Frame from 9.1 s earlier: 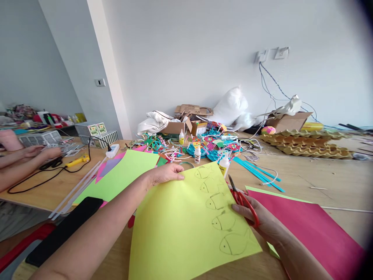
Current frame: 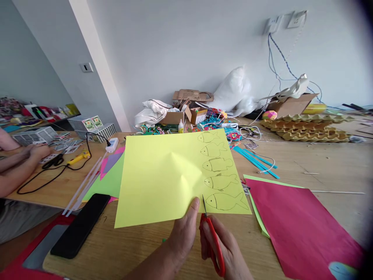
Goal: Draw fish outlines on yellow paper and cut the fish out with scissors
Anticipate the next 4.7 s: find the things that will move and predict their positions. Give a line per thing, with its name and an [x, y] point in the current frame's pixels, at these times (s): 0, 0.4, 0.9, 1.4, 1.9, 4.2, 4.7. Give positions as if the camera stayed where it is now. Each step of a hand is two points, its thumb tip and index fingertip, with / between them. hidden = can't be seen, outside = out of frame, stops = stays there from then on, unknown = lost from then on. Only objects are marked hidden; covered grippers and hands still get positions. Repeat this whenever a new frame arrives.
yellow paper sheet: [176, 179] [176, 179] [174, 177] [178, 193] [170, 191] [171, 190] [174, 194]
red-handled scissors: [211, 232] [211, 232] [211, 232] [210, 234] [214, 236] [223, 237] [217, 236]
left hand: [196, 197]/[195, 193] [198, 197]/[196, 192] [187, 193]/[187, 188] [188, 197]/[180, 187] [189, 200]/[189, 195] [188, 195]/[193, 194] [191, 198]/[189, 188]
right hand: [203, 219]/[206, 243] [203, 220]/[204, 243] [203, 221]/[204, 242] [203, 222]/[204, 242] [208, 221]/[206, 248] [217, 221]/[215, 250] [213, 220]/[205, 241]

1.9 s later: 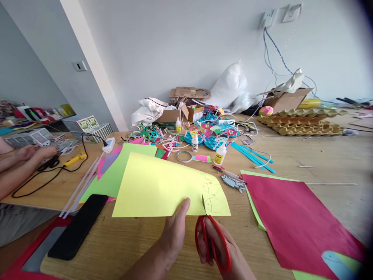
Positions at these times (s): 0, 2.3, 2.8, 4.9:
yellow paper sheet: [167, 189] [168, 188] [171, 191] [174, 199]
red-handled scissors: [211, 232] [220, 233] [214, 232] [214, 225]
left hand: [186, 197]/[187, 192] [185, 193]/[190, 191] [188, 195]/[186, 185] [195, 206]/[196, 201]
right hand: [205, 217]/[203, 243] [214, 216]/[212, 245] [209, 216]/[202, 236] [208, 213]/[207, 243]

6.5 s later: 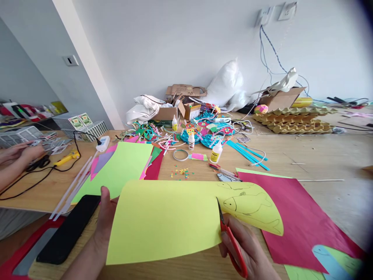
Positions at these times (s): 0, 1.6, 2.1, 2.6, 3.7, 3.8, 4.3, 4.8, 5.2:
yellow paper sheet: [175, 218] [174, 199] [178, 191] [181, 184] [187, 199] [186, 198] [190, 195] [189, 198] [187, 204]
red-handled scissors: [230, 236] hidden [233, 242] [226, 240] [233, 248] stops
left hand: [111, 188]/[137, 190] [135, 200]/[141, 184] [136, 198]/[144, 170] [113, 185]/[128, 167] [176, 184]/[178, 187] [175, 183]/[177, 186] [174, 182]/[173, 184] [175, 186]/[175, 185] [177, 192]/[179, 192]

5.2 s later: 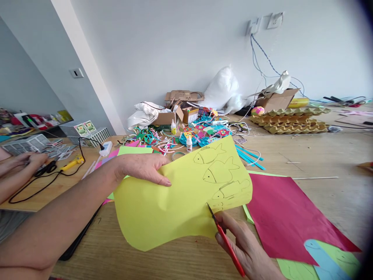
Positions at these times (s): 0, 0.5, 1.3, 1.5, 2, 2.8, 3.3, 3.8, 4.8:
yellow paper sheet: [180, 199] [180, 199] [180, 205] [178, 207] [181, 211] [184, 212] [183, 216] [185, 223] [179, 227]
left hand: [171, 188]/[173, 189] [170, 184]/[172, 183] [172, 190]/[179, 188] [172, 190]/[176, 190] [173, 192]/[175, 193] [176, 195]/[183, 194] [176, 196]/[181, 196] [180, 200]/[191, 198] [189, 201]/[186, 204]
right hand: [213, 227]/[216, 237] [215, 229]/[221, 243] [214, 229]/[222, 245] [213, 229]/[220, 244] [214, 228]/[220, 240] [215, 226]/[220, 238] [215, 227]/[220, 241] [216, 226]/[220, 238] [214, 229]/[220, 243]

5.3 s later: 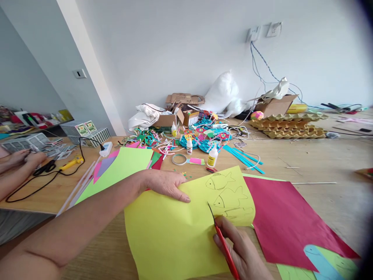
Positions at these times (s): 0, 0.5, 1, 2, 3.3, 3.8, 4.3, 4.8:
yellow paper sheet: [180, 232] [174, 233] [176, 235] [178, 240] [152, 200] [120, 165] [122, 173] [122, 173]
red-handled scissors: [222, 240] [219, 237] [219, 237] [222, 237] hidden hidden [237, 231] [253, 226]
left hand: [189, 204]/[186, 206] [188, 209]/[185, 211] [189, 213]/[186, 217] [193, 223]/[191, 226] [151, 168]/[157, 167] [108, 154]/[109, 155] [147, 166]/[150, 159] [204, 215]/[204, 204]

